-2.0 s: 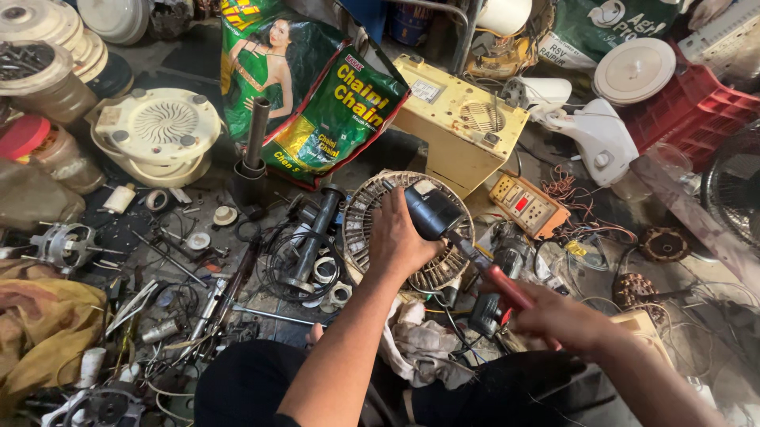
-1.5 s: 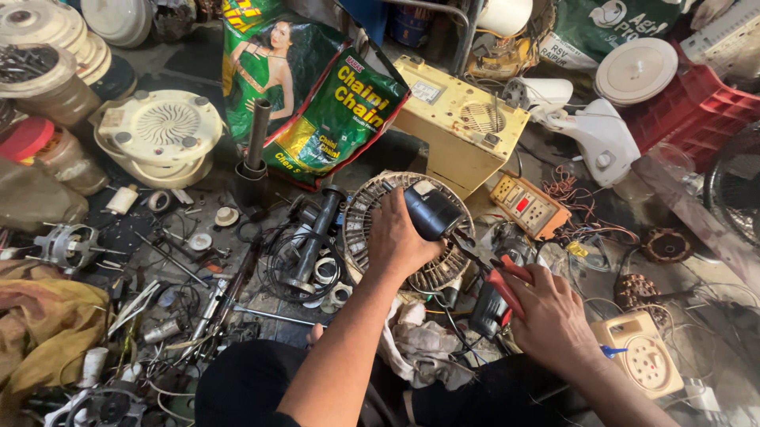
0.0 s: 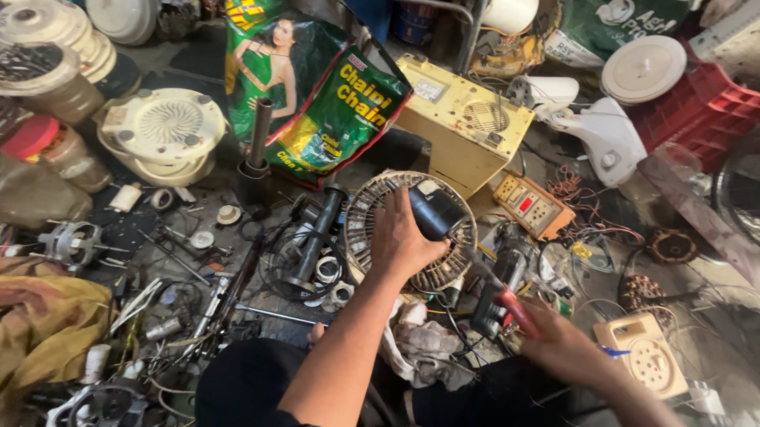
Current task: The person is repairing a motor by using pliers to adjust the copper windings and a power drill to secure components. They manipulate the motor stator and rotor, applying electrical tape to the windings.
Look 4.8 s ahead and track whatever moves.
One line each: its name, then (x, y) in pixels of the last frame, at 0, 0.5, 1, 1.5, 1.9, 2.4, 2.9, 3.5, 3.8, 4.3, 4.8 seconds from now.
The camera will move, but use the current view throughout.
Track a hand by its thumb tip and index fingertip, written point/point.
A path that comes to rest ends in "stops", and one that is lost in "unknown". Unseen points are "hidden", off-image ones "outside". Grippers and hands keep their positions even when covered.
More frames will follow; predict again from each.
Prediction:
black cylindrical motor: (435, 211) (435, 211) (434, 211) (432, 215) (434, 216) (445, 218) (443, 211) (435, 181) (437, 184) (435, 216) (433, 216)
red-handled pliers: (506, 297) (491, 270) (492, 300) (498, 342) (512, 342) (492, 341) (484, 343) (495, 318) (515, 310) (492, 343) (505, 261)
left hand: (445, 242)/(403, 187) (440, 241)/(402, 185) (445, 240)/(405, 185) (461, 242)/(396, 194) (444, 248)/(401, 205) (473, 248)/(431, 183) (475, 236)/(423, 181) (454, 203)/(392, 150) (450, 207)/(392, 158) (454, 232)/(400, 187) (450, 238)/(402, 189)
right hand: (526, 346)/(515, 304) (510, 319)/(496, 275) (521, 334)/(484, 299) (505, 397)/(486, 356) (511, 379)/(494, 341) (470, 334)/(473, 310) (477, 367)/(461, 340) (487, 342)/(474, 333) (500, 345)/(505, 314) (500, 365)/(497, 323) (524, 305)/(519, 253)

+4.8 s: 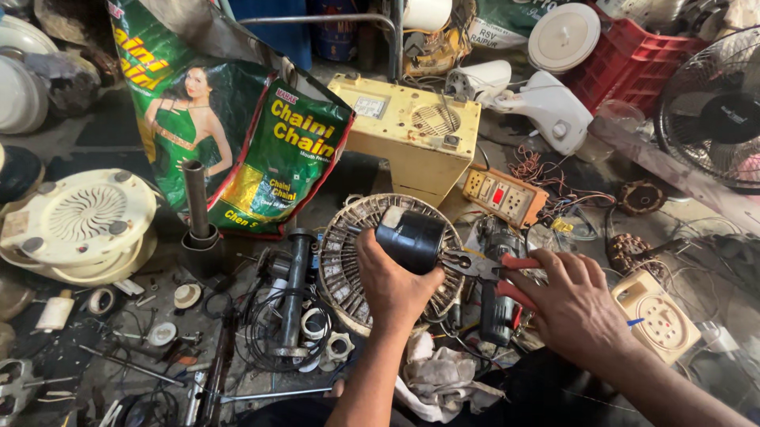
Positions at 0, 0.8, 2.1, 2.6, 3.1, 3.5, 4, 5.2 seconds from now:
red-handled pliers: (499, 272) (510, 297) (501, 286) (596, 364) (610, 364) (603, 356) (593, 348) (548, 324)
green-handled long-nose pliers: hidden hidden hidden hidden hidden hidden (442, 363) (374, 320)
dirty white rag: (442, 377) (442, 377) (442, 377) (442, 377) (412, 364) (447, 367) (437, 380) (437, 380)
left hand: (436, 262)/(373, 226) (443, 265)/(378, 226) (441, 260)/(372, 220) (387, 262)/(340, 229) (471, 349)/(457, 336) (450, 304)/(442, 296) (430, 380)/(423, 388) (373, 373)/(367, 357)
right hand: (531, 314)/(511, 261) (552, 338)/(517, 337) (532, 337)/(525, 309) (614, 405)/(578, 370) (619, 405)/(587, 372) (591, 381)/(563, 348) (583, 350)/(568, 321) (547, 332)/(534, 302)

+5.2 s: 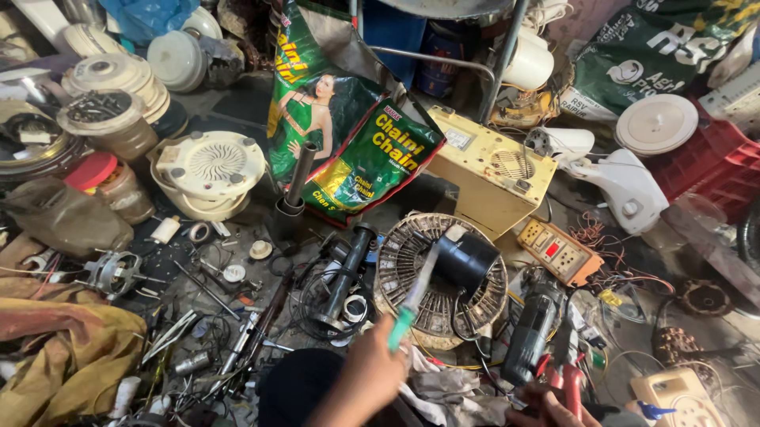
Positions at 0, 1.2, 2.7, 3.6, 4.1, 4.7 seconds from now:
red-handled pliers: (568, 374) (561, 329) (538, 305) (538, 306) (537, 318) (537, 317)
green-handled long-nose pliers: (410, 308) (389, 283) (399, 289) stops
left hand: (397, 351)/(396, 337) (393, 304)/(389, 296) (404, 311)/(388, 293) (405, 312)/(390, 293) (405, 313)/(386, 291) (404, 312)/(385, 289)
right hand: (564, 379)/(558, 350) (573, 379)/(566, 327) (559, 344)/(552, 303) (569, 342)/(554, 302) (561, 366)/(536, 332) (561, 366)/(539, 323)

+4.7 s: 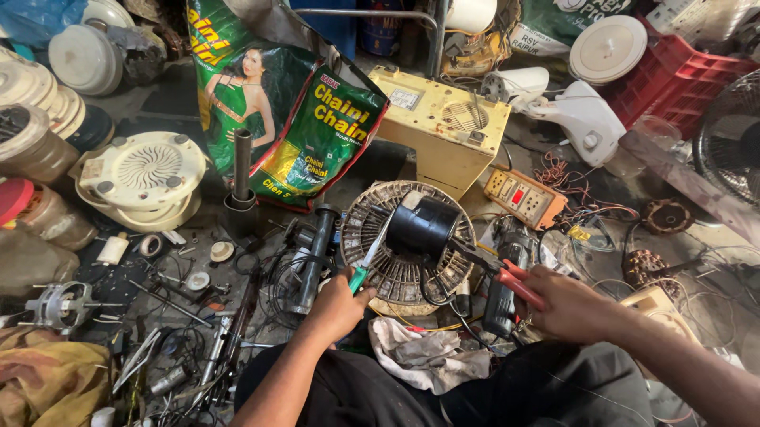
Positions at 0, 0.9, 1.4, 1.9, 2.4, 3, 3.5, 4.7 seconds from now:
black cylindrical motor: (423, 227) (423, 227) (423, 227) (433, 230) (427, 221) (427, 239) (423, 239) (432, 260)
red-handled pliers: (503, 273) (482, 393) hidden hidden hidden hidden hidden hidden
green-handled long-nose pliers: (362, 268) (342, 266) (484, 354) (502, 359) (501, 353) hidden hidden (431, 337)
left hand: (373, 290)/(351, 270) (357, 277)/(346, 277) (516, 367)/(487, 332) (475, 227)/(444, 197) (453, 227)/(424, 204) (456, 250)/(425, 224) (380, 202)/(381, 202) (342, 207)/(329, 200)
right hand: (530, 317)/(507, 278) (476, 379)/(470, 355) (495, 348)/(483, 342) (487, 355)/(475, 345) (491, 344)/(482, 331) (486, 296)/(482, 287) (484, 120)/(489, 121) (421, 249)/(442, 223)

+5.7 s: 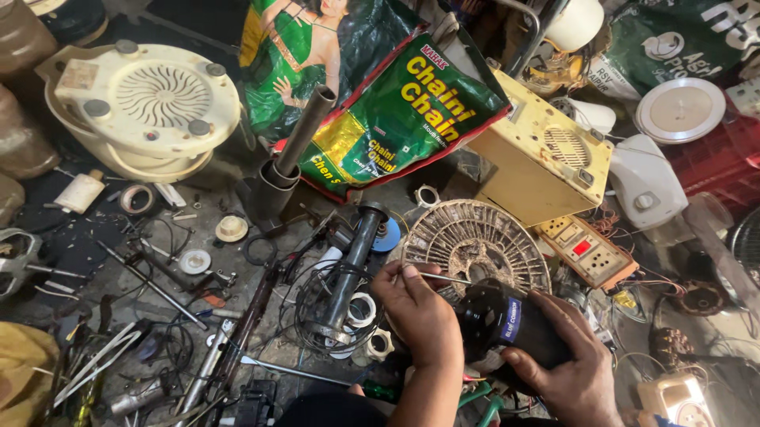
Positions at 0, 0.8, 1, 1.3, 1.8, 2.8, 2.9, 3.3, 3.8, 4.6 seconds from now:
black cylindrical motor: (513, 326) (518, 326) (513, 323) (512, 323) (506, 320) (501, 302) (497, 301) (500, 295) (498, 291) (512, 299)
long thin motor bolt: (439, 278) (480, 273) (492, 269) (484, 265) hidden hidden hidden hidden hidden hidden
left hand: (410, 268)/(407, 262) (452, 252)/(443, 246) (475, 250)/(467, 244) (458, 250)/(459, 242) (485, 265)/(471, 264) (484, 262)/(480, 252) (480, 262)/(475, 254) (476, 262)/(469, 253) (475, 260)/(469, 252) (499, 255)/(496, 249)
right hand: (504, 351)/(537, 294) (519, 347)/(540, 289) (518, 343)/(538, 288) (518, 338)/(537, 286) (509, 325)/(531, 278) (586, 250)/(585, 241) (598, 203)/(598, 191) (537, 154)/(540, 154) (575, 146)/(572, 136) (561, 318)/(549, 316)

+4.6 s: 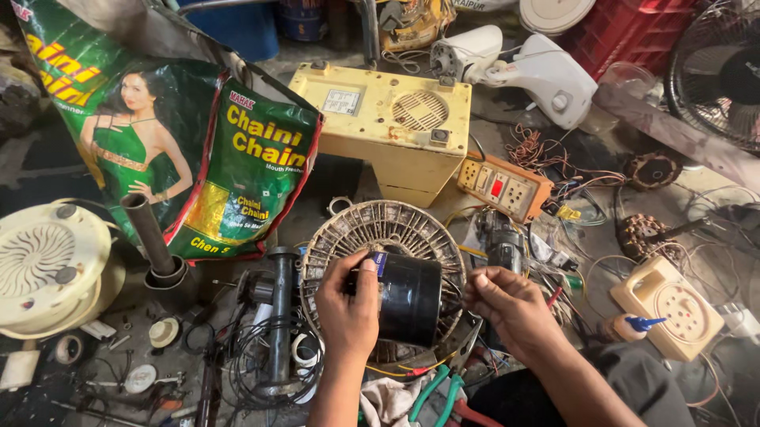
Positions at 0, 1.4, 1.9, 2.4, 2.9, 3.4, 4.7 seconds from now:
black cylindrical motor: (401, 298) (405, 284) (406, 282) (404, 282) (405, 294) (405, 293) (411, 286)
right hand: (484, 278)/(474, 279) (414, 113)/(406, 99) (423, 90)/(427, 86) (490, 226)/(489, 227) (474, 271)/(479, 272) (460, 276)/(465, 273) (388, 113)/(386, 105)

